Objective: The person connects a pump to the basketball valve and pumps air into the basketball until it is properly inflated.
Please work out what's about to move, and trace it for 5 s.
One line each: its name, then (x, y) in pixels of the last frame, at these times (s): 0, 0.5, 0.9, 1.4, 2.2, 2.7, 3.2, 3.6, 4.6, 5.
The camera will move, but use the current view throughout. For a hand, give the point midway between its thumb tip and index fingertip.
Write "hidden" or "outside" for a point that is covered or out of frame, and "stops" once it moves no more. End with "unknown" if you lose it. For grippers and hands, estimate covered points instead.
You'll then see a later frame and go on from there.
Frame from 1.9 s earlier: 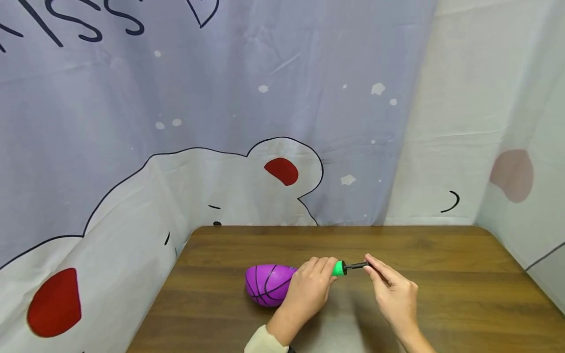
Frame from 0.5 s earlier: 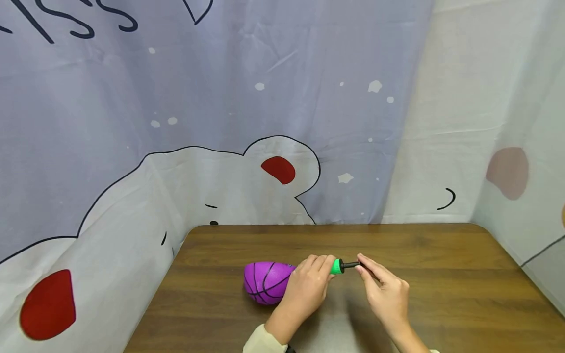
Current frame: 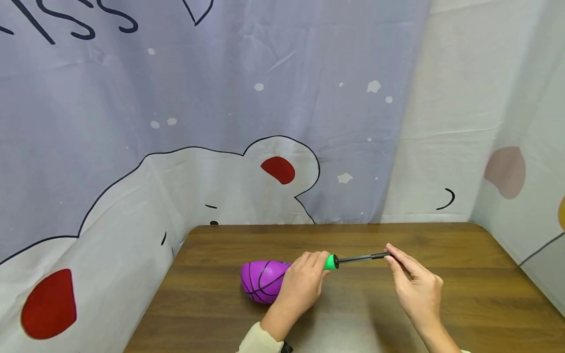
right hand: (383, 249) (350, 258) (352, 261) (379, 250) (344, 263) (363, 257) (378, 250) (347, 261) (380, 252) (353, 259)

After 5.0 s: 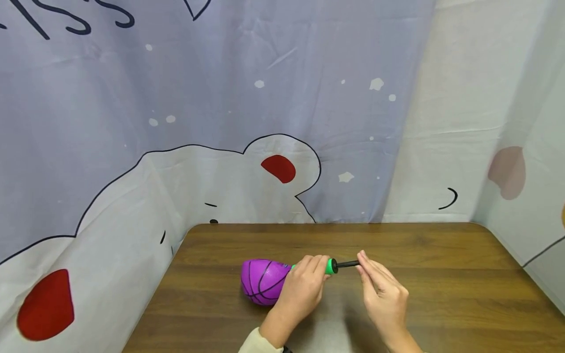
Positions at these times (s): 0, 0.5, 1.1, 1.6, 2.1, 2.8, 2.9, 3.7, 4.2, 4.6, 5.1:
right hand: (355, 260) (350, 263) (379, 251) (346, 262) (362, 258) (361, 256) (351, 258) (368, 254) (370, 253) (339, 260) (362, 255)

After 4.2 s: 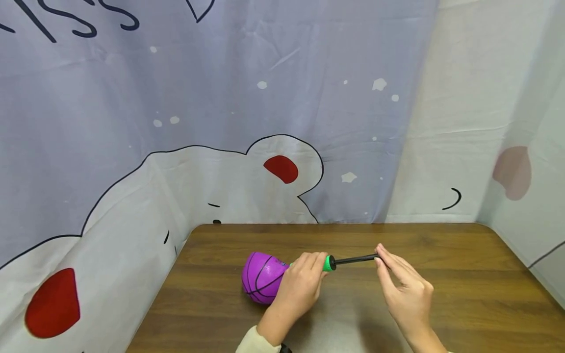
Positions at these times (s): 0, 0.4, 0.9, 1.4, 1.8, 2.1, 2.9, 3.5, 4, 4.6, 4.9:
right hand: (373, 254) (341, 260) (365, 256) (374, 253) (343, 261) (346, 262) (372, 253) (344, 263) (377, 253) (354, 257) (337, 263)

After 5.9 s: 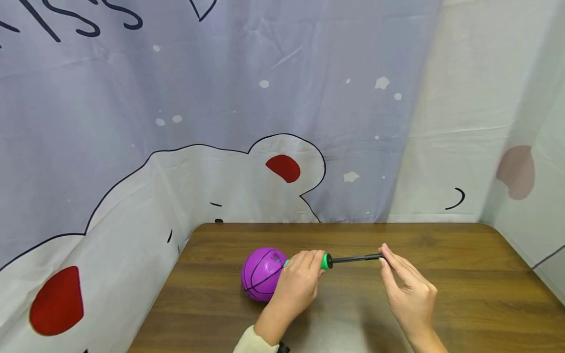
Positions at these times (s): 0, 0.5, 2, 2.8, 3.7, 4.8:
right hand: (377, 253) (344, 263) (343, 262) (383, 253) (349, 263) (358, 259)

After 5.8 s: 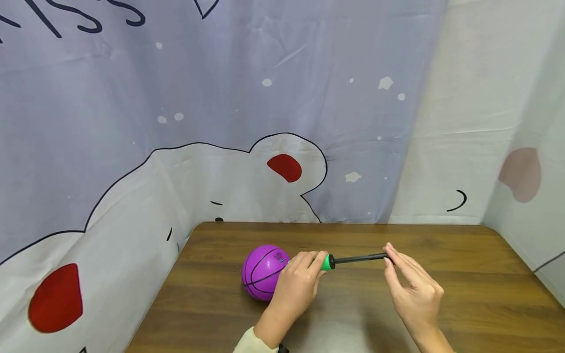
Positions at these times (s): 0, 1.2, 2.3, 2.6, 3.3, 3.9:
green and black hand pump: (326, 262) (330, 267) (331, 269) (334, 270) (325, 264) (333, 270)
right hand: (383, 250) (367, 259) (346, 264) (353, 264) (381, 255) (346, 264)

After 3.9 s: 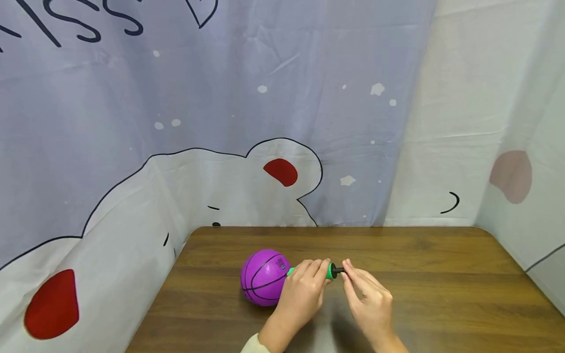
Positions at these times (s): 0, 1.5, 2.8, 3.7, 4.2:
right hand: (341, 266) (341, 267) (341, 263) (369, 258) (341, 264)

